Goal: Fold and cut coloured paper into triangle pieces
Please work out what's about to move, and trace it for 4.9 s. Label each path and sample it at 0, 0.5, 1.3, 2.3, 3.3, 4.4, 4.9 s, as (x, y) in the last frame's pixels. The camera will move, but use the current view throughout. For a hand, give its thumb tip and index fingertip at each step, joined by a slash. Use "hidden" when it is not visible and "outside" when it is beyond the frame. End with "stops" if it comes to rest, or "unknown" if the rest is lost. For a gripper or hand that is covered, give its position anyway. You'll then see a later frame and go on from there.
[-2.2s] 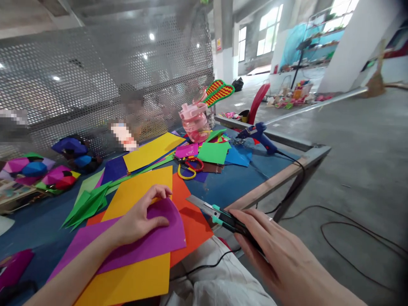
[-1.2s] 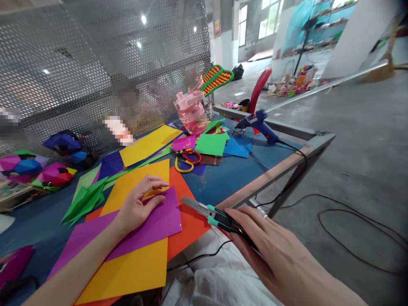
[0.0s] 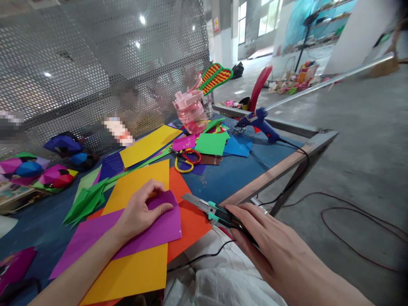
purple paper sheet: (127, 233) (121, 235) (108, 241) (112, 243) (107, 237) (144, 220) (138, 224)
black and teal utility knife: (220, 214) (215, 209) (168, 192) (167, 193) (205, 210) (233, 202) (230, 203)
left hand: (172, 202)/(166, 194) (151, 203)/(156, 207) (156, 211)/(153, 201) (155, 209)/(158, 204) (152, 194)/(155, 183) (186, 174)/(185, 175) (178, 200)/(192, 189)
right hand: (237, 231)/(224, 214) (232, 227)/(221, 203) (160, 210)/(160, 207) (153, 221)/(157, 207) (219, 218)/(199, 202) (247, 205)/(225, 192) (247, 208)/(224, 194)

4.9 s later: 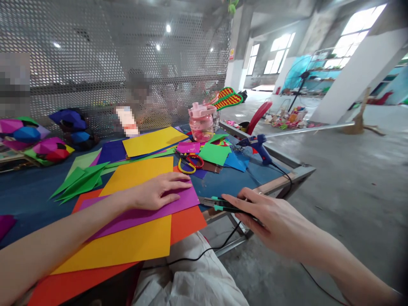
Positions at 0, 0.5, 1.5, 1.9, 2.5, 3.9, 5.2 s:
purple paper sheet: (140, 209) (133, 219) (129, 219) (128, 218) (128, 218) (100, 244) (126, 222)
black and teal utility knife: (227, 206) (224, 211) (219, 218) (218, 220) (214, 220) (211, 247) (222, 232)
golden yellow paper sheet: (133, 207) (133, 207) (133, 207) (133, 207) (133, 207) (121, 213) (124, 196)
orange paper sheet: (186, 218) (186, 218) (186, 218) (186, 218) (186, 218) (183, 204) (178, 198)
left hand: (180, 195)/(194, 188) (178, 206)/(191, 188) (180, 206)/(193, 190) (180, 204)/(192, 191) (179, 201)/(191, 188) (169, 264)/(168, 206) (171, 222)/(181, 202)
right hand: (241, 212)/(222, 197) (231, 217)/(215, 201) (231, 225)/(213, 210) (229, 228)/(211, 213) (226, 229)/(207, 212) (222, 257)/(202, 229) (232, 242)/(216, 218)

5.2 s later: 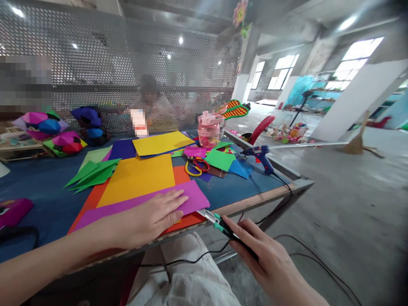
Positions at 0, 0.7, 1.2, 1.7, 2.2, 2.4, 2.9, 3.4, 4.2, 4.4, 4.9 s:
black and teal utility knife: (227, 230) (225, 230) (224, 232) (222, 232) (218, 234) (217, 234) (216, 235) (212, 237) (205, 240) (202, 241) (195, 240)
orange paper sheet: (188, 196) (183, 178) stops
left hand: (183, 215)/(190, 200) (181, 213)/(199, 202) stops
right hand: (236, 240)/(222, 217) (236, 241)/(219, 219) (234, 243)/(217, 220) (231, 244)/(215, 221) (227, 245)/(211, 222) (225, 246)/(210, 222) (224, 247)/(209, 224) (221, 247)/(206, 225) (217, 250)/(201, 228) (213, 251)/(198, 229) (206, 254)/(191, 232)

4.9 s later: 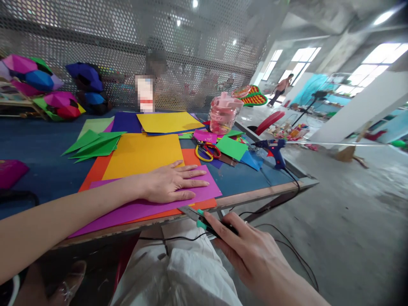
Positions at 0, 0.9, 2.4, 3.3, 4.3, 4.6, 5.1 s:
black and teal utility knife: (210, 225) (196, 228) (176, 235) (171, 238) (167, 238) (163, 240) (158, 243)
left hand: (196, 197)/(211, 186) (196, 196)/(210, 185) (196, 196)/(209, 184) (195, 195)/(208, 183) (153, 206)/(175, 197) stops
right hand: (221, 239)/(205, 217) (207, 243)/(192, 218) (186, 253)/(173, 224) (179, 254)/(167, 226) (175, 255)/(163, 227) (173, 256)/(160, 227) (167, 256)/(154, 228)

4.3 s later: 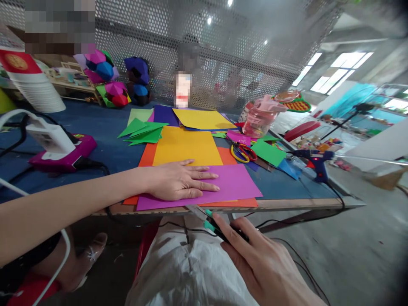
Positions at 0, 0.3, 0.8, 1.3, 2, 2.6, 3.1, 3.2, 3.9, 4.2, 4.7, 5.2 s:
black and teal utility knife: (217, 226) (214, 227) (209, 229) (201, 227) (196, 229) (191, 229) (187, 227) (187, 228) (184, 230) (182, 230) (177, 229) (176, 228)
right hand: (228, 243)/(213, 216) (224, 243)/(210, 215) (218, 243)/(205, 214) (213, 243)/(198, 216) (206, 243)/(192, 215) (201, 244)/(188, 216) (198, 244)/(184, 217) (198, 244)/(184, 217) (194, 243)/(180, 216) (192, 244)/(178, 217) (189, 244)/(175, 218) (186, 242)/(173, 217)

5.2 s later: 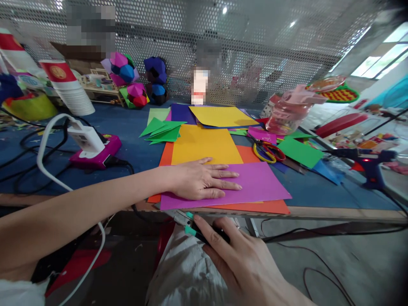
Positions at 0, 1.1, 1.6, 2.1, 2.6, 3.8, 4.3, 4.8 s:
purple paper sheet: hidden (216, 188) (221, 187) (212, 186) (212, 185) (212, 146) (214, 147) (209, 152)
black and teal utility knife: (199, 231) (317, 201) (308, 168) (308, 167) (335, 173) stops
right hand: (210, 247)/(195, 219) (324, 224)/(311, 189) (313, 179)/(313, 163) (307, 175)/(305, 161) (274, 167)/(261, 152) (247, 132)/(242, 131) (246, 133)/(241, 133) (242, 141)/(238, 141)

